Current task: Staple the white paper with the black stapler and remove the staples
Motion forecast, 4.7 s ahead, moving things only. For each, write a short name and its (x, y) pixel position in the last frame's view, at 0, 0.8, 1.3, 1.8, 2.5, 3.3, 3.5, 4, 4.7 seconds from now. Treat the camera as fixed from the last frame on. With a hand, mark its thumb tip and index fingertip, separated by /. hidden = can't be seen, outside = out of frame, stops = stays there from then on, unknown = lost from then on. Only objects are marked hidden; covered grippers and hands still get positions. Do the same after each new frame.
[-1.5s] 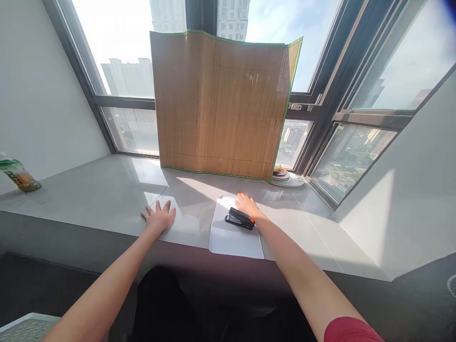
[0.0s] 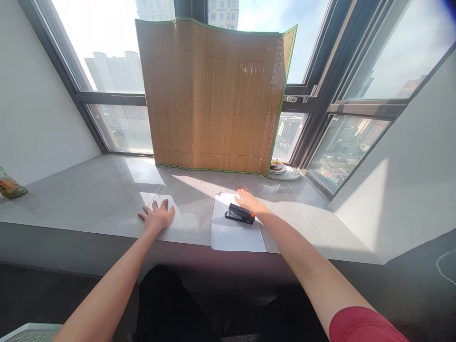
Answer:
left hand: (173, 207)/(166, 201) (204, 210)/(205, 201) (227, 229)/(224, 210) (225, 227)/(223, 212) (224, 225)/(221, 208) (224, 225)/(221, 208) (219, 211)/(217, 203) (210, 202)/(217, 201) (210, 204)/(217, 201)
right hand: (236, 197)/(238, 189) (241, 222)/(239, 211) (243, 216)/(241, 207) (246, 214)/(243, 205) (255, 212)/(244, 208) (247, 217)/(244, 211) (248, 214)/(246, 208) (249, 214)/(240, 208) (246, 218)/(236, 216)

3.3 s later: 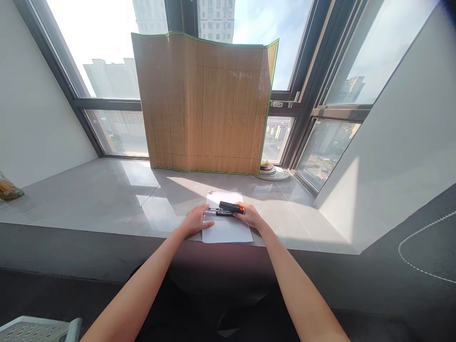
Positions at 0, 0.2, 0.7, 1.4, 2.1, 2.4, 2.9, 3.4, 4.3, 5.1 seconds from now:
small strip of staples: hidden hidden hidden hidden hidden hidden hidden (263, 197) (254, 188) (254, 188)
left hand: (213, 222)/(211, 207) (208, 209)/(206, 202) (200, 201)/(207, 200) (200, 203)/(208, 201) (215, 207)/(216, 208) (221, 212)/(219, 214) (220, 212)/(216, 213) (195, 213)/(193, 208) (189, 215)/(186, 208) (193, 195)/(199, 188)
right hand: (234, 214)/(232, 209) (235, 211)/(233, 206) (235, 211)/(226, 205) (233, 215)/(224, 213) (235, 208)/(236, 205) (234, 206)/(235, 202) (217, 216)/(217, 219) (261, 195)/(260, 198) (259, 213)/(261, 218) (259, 214)/(263, 218)

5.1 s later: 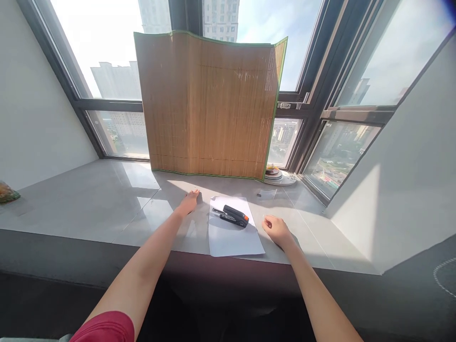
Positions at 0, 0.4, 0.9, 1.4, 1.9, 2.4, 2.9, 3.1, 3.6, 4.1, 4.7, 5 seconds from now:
black stapler: (234, 216) (234, 216) (234, 216) (233, 219) (233, 218) (234, 218) (233, 218) (235, 217) (251, 208) (260, 203) stops
white paper sheets: (234, 229) (234, 229) (234, 229) (234, 229) (234, 229) (234, 229) (234, 229) (234, 229) (232, 230) (231, 232) (234, 237) (233, 239)
small strip of staples: (197, 193) (200, 196) (205, 202) (214, 211) (213, 215) hidden hidden hidden hidden hidden hidden hidden
left hand: (195, 201)/(201, 194) (192, 207)/(195, 209) (202, 203)/(206, 202) (214, 214)/(216, 210) (217, 218)/(220, 217) (217, 219)/(219, 214) (218, 225)/(217, 206) (225, 226)/(224, 204) (225, 205)/(230, 205) (233, 208)/(239, 204) (239, 213)/(250, 211) (239, 216)/(253, 209)
right hand: (265, 224)/(270, 229) (265, 224)/(270, 229) (236, 218)/(238, 215) (237, 222)/(235, 217) (238, 223)/(235, 217) (238, 223)/(234, 218) (237, 223)/(234, 217) (237, 223)/(234, 217) (255, 212)/(254, 205) (265, 205)/(259, 197) (262, 204)/(254, 194) (261, 203)/(253, 194)

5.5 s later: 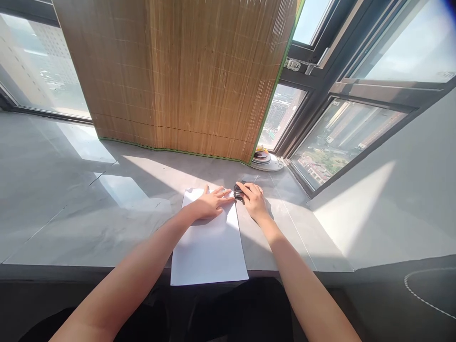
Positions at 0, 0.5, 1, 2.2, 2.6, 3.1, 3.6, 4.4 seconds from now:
black stapler: (240, 191) (240, 193) (240, 193) (247, 188) (249, 187) (205, 196) (205, 195) (248, 206)
white paper sheets: (209, 237) (210, 238) (210, 238) (209, 239) (212, 232) (204, 226) (203, 226) (249, 233)
left hand: (220, 209)/(235, 202) (221, 209)/(236, 201) (220, 208)/(236, 202) (219, 208)/(233, 202) (194, 210)/(200, 207) (182, 208)/(189, 200) (153, 197)/(154, 188) (153, 197)/(153, 189)
right hand: (244, 193)/(235, 184) (243, 195)/(234, 187) (243, 194)/(234, 187) (255, 196)/(251, 181) (254, 193)/(255, 186) (211, 205)/(212, 201) (209, 204)/(209, 202) (266, 200)/(262, 203)

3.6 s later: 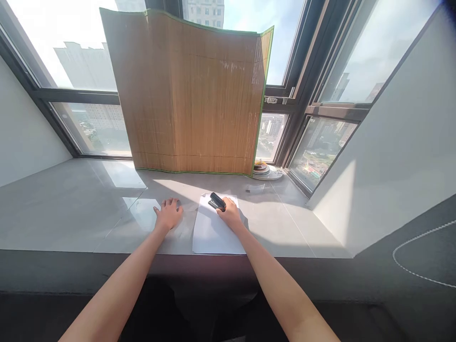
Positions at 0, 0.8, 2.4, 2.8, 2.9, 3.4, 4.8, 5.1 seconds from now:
black stapler: (217, 202) (252, 208) (252, 208) (221, 204) (207, 204) (182, 206) stops
white paper sheets: (218, 227) (257, 231) (253, 230) (217, 228) (204, 228) (179, 229) (175, 226) (175, 226)
left hand: (179, 207)/(179, 201) (179, 207)/(178, 202) (180, 207)/(179, 202) (147, 213)/(144, 207) stops
right hand: (221, 209)/(221, 207) (266, 202)/(264, 205) (247, 205)/(244, 194) (213, 196)/(212, 191) (206, 195)/(205, 191) (182, 194)/(182, 189) (265, 207)/(265, 212) (265, 206)/(264, 212)

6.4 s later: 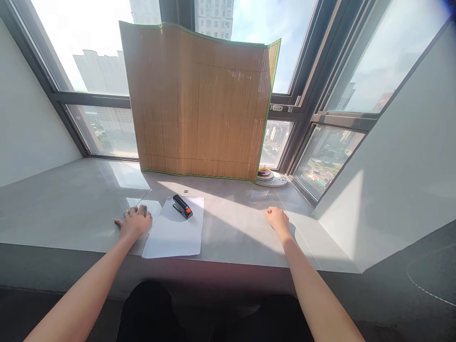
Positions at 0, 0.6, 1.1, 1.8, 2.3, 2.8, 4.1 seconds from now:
black stapler: (182, 206) (182, 206) (182, 206) (182, 207) (186, 208) (224, 209) (231, 213)
white paper sheets: (176, 228) (176, 228) (176, 228) (176, 228) (182, 229) (222, 231) (226, 231)
left hand: (147, 212)/(145, 207) (147, 212)/(145, 207) (147, 213)/(145, 207) (147, 212)/(145, 208) (147, 212)/(145, 208) (147, 212)/(145, 208) (210, 231)/(210, 219)
right hand: (269, 213)/(269, 218) (268, 213)/(267, 218) (263, 210)/(262, 216) (184, 216)/(193, 204) (188, 219)/(192, 214) (228, 220)/(227, 212) (236, 219)/(234, 215)

